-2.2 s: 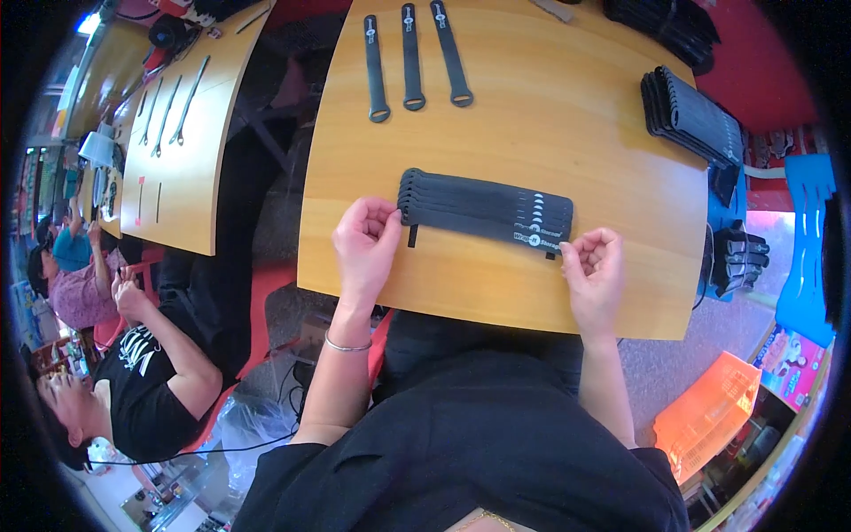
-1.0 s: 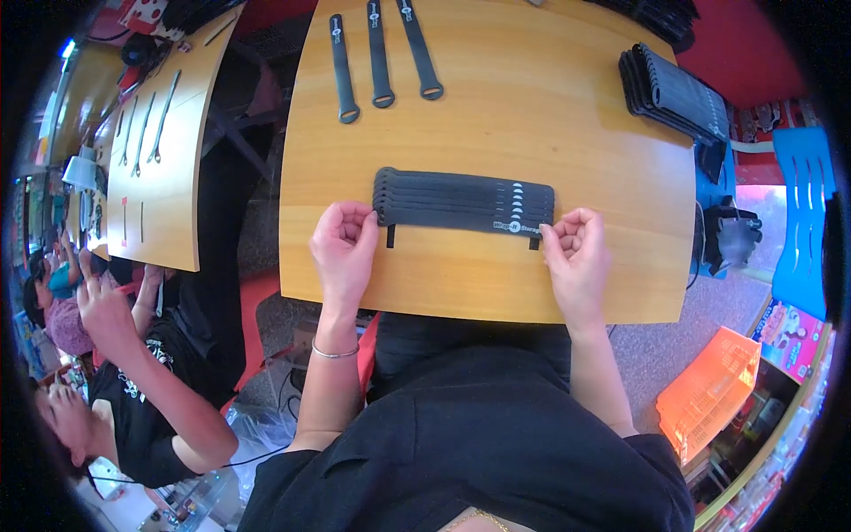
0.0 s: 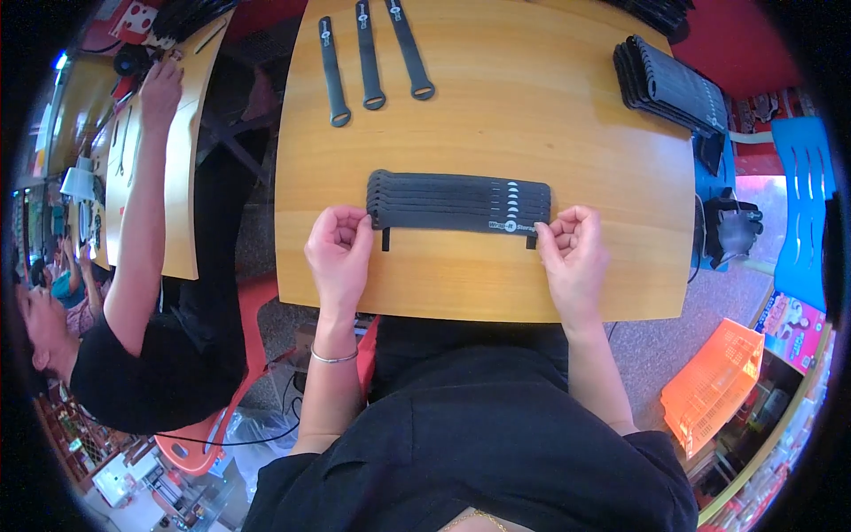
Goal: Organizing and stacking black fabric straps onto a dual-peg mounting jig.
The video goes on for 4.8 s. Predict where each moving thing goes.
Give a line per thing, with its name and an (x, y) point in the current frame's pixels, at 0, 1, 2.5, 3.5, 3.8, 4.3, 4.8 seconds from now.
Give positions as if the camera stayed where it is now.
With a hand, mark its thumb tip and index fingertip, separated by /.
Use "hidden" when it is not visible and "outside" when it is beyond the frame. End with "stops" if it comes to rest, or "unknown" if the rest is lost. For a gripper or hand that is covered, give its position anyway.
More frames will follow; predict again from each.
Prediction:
black fabric strap with white logo: (410, 48) (410, 48) (410, 48) (558, 169) (547, 286) (472, 266) (468, 255)
left hand: (370, 215)/(367, 213) (369, 223)/(359, 212) (454, 127)/(437, 102) (517, 177)/(514, 163) (473, 277)/(474, 268) (379, 250)/(385, 241) (371, 244)/(378, 231)
right hand: (544, 222)/(565, 214) (559, 225)/(579, 207) (559, 232)/(559, 226) (564, 246)/(591, 186) (595, 290)/(592, 238) (558, 285)/(555, 273) (569, 265)/(564, 250)

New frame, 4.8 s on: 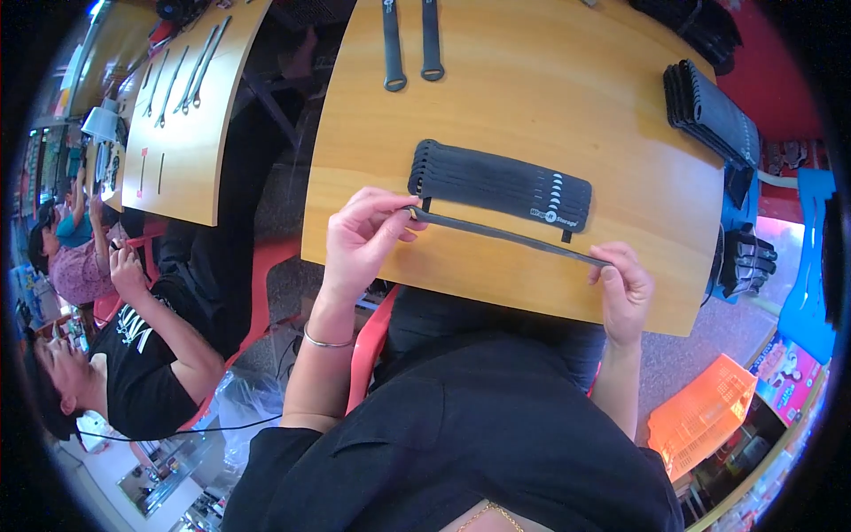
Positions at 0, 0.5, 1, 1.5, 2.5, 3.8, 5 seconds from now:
black fabric strap with white logo: (508, 237) (500, 217) (496, 212) stops
left hand: (411, 211)/(419, 199) (410, 193)/(407, 191) stops
right hand: (600, 264)/(598, 248) (589, 248)/(594, 232) (585, 242)/(593, 232) (583, 239)/(587, 235) (579, 237)/(584, 232) stops

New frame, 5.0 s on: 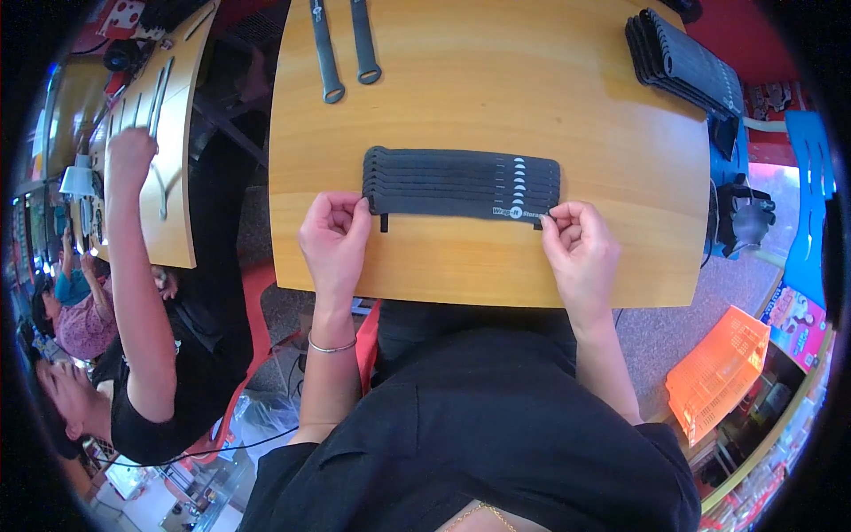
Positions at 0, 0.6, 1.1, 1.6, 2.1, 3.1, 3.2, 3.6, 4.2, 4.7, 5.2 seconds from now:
black fabric strap with white logo: (363, 35) (363, 35) (363, 35) (363, 35) (363, 35) (554, 297) (522, 274) (485, 246) (464, 223) (458, 217) (460, 216)
right hand: (552, 216)/(563, 212) (566, 219)/(570, 216) (570, 223)/(560, 212) (567, 227)/(558, 212) (570, 226)/(561, 213) (576, 294)/(567, 242) (572, 280)/(561, 256) (563, 253)/(556, 233) (563, 236)/(567, 224) (559, 226)/(569, 212) (559, 222)/(578, 213)

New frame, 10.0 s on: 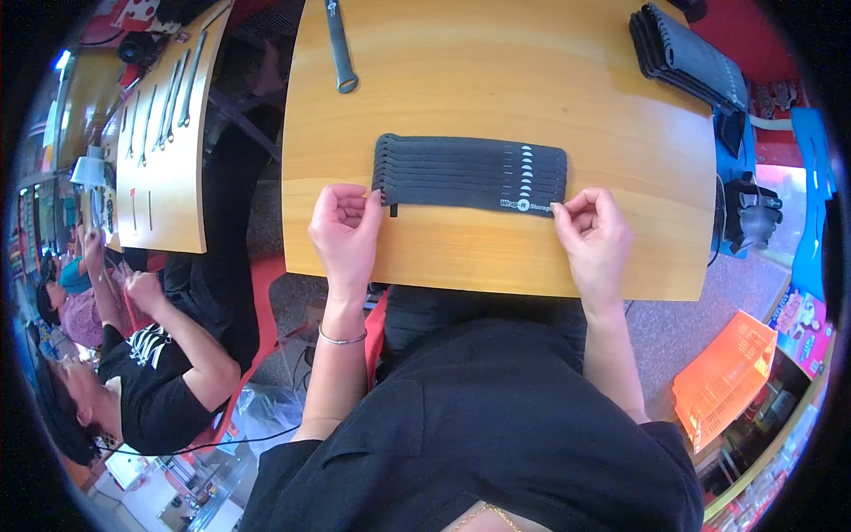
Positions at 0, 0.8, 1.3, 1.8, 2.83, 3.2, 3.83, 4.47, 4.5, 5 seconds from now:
black fabric strap with white logo: (339, 43) (339, 43) (339, 43) (333, 39) (528, 316) (495, 266) (473, 228) (466, 212) stops
left hand: (378, 190)/(370, 193) (528, 276)/(501, 188) (475, 235)/(434, 160) (349, 58)/(317, 59) (457, 299)/(446, 296) (420, 253)/(417, 244) (383, 221)/(382, 209) (376, 201)/(372, 195) stops
right hand: (561, 203)/(578, 206) (541, 232)/(538, 216) (537, 226)/(535, 218) (550, 219)/(548, 215) (601, 285)/(530, 204) (555, 272)/(553, 253) (571, 237)/(569, 226) (566, 227)/(574, 220) (566, 227)/(575, 218) (562, 219)/(568, 214)

